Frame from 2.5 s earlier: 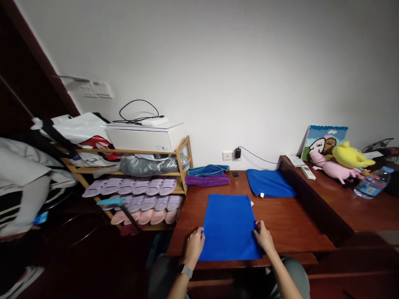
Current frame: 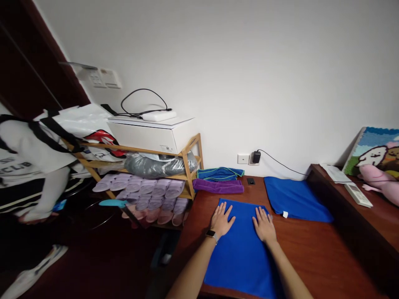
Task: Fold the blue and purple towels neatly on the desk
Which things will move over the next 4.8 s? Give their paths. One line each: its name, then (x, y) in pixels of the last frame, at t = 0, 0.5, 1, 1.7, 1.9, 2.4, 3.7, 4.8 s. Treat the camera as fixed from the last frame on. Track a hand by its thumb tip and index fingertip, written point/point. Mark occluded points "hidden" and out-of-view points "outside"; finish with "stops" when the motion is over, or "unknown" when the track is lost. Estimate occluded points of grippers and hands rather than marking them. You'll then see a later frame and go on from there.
left hand: (234, 217)/(232, 206) (241, 223)/(243, 212) (231, 235)/(230, 220) (238, 260)/(241, 243) (231, 263)/(232, 243) (238, 263)/(240, 244) (229, 254)/(229, 237) (227, 251)/(227, 235)
right hand: (252, 218)/(254, 208) (246, 222)/(246, 211) (256, 234)/(258, 222) (244, 258)/(245, 241) (251, 260)/(253, 243) (243, 260)/(244, 243) (258, 257)/(262, 242) (285, 251)/(275, 242)

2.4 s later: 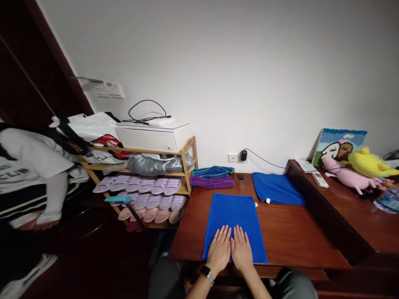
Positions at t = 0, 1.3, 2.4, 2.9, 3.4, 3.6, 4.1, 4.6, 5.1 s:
left hand: (229, 241)/(231, 227) (222, 235)/(222, 222) (221, 234)/(220, 222) (221, 233)/(220, 222) (227, 233)/(226, 221) (221, 233)/(219, 221) (225, 226)/(224, 215) (228, 215)/(229, 207) (221, 211)/(220, 203)
right hand: (234, 238)/(235, 227) (246, 235)/(249, 224) (265, 226)/(259, 223) (274, 224)/(265, 225) (243, 236)/(243, 225) (248, 236)/(250, 224) (242, 229)/(243, 219) (235, 214)/(234, 206) (240, 208)/(241, 201)

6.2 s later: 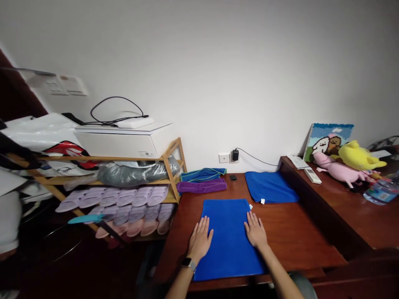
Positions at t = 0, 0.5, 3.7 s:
left hand: (211, 229)/(210, 217) (219, 235)/(219, 223) (205, 234)/(206, 223)
right hand: (244, 222)/(246, 213) (230, 236)/(230, 223) unknown

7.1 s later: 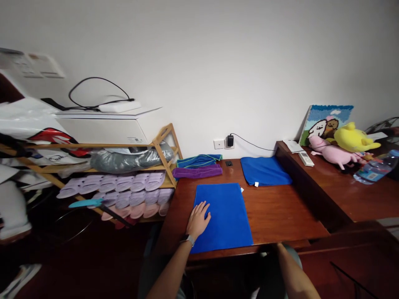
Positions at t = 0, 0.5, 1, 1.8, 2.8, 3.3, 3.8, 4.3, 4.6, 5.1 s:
blue towel with white tag: (221, 214) (221, 214) (221, 214) (221, 214) (243, 212) (257, 168) (258, 173) stops
left hand: (208, 212)/(210, 204) (208, 212)/(210, 204) (209, 207)/(211, 201) (204, 205)/(207, 196) (221, 191)/(218, 191) (237, 160)/(238, 160) (189, 214)/(191, 208) (191, 211)/(194, 206) (191, 211)/(194, 206) (189, 214)/(192, 207)

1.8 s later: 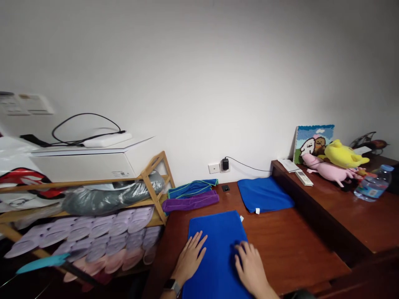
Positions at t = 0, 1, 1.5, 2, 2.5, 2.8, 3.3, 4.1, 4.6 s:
blue towel with white tag: (218, 253) (248, 250) (258, 191) (259, 196) stops
purple towel: (191, 202) (191, 202) (191, 202) (191, 202) (191, 202) (191, 202) (193, 204) (189, 197) (231, 243)
left hand: (202, 244)/(205, 231) (221, 223)/(217, 223) (235, 183)/(236, 183) (184, 258)/(187, 248) (187, 254)/(190, 246) (187, 255)/(190, 247) (184, 259)/(188, 248) (185, 243)/(175, 234) unknown
right hand: (240, 250)/(235, 240) (280, 233)/(279, 234) (273, 185)/(271, 183) (271, 246)/(267, 246) (274, 243)/(273, 246) (245, 236)/(243, 237) (183, 212)/(182, 209) (186, 149)/(187, 145) (276, 134)/(272, 140)

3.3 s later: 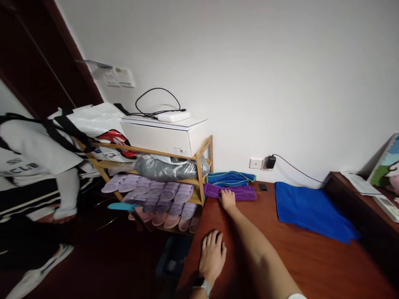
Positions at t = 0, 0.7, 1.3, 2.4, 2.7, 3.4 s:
purple towel: (231, 193) (261, 194) (313, 271) outside (278, 281) (270, 270)
left hand: (219, 243)/(223, 233) (223, 229)/(213, 216) unknown
right hand: (220, 197)/(219, 194) (277, 137)/(272, 131) outside outside (362, 255)/(355, 257) (344, 237)/(342, 233)

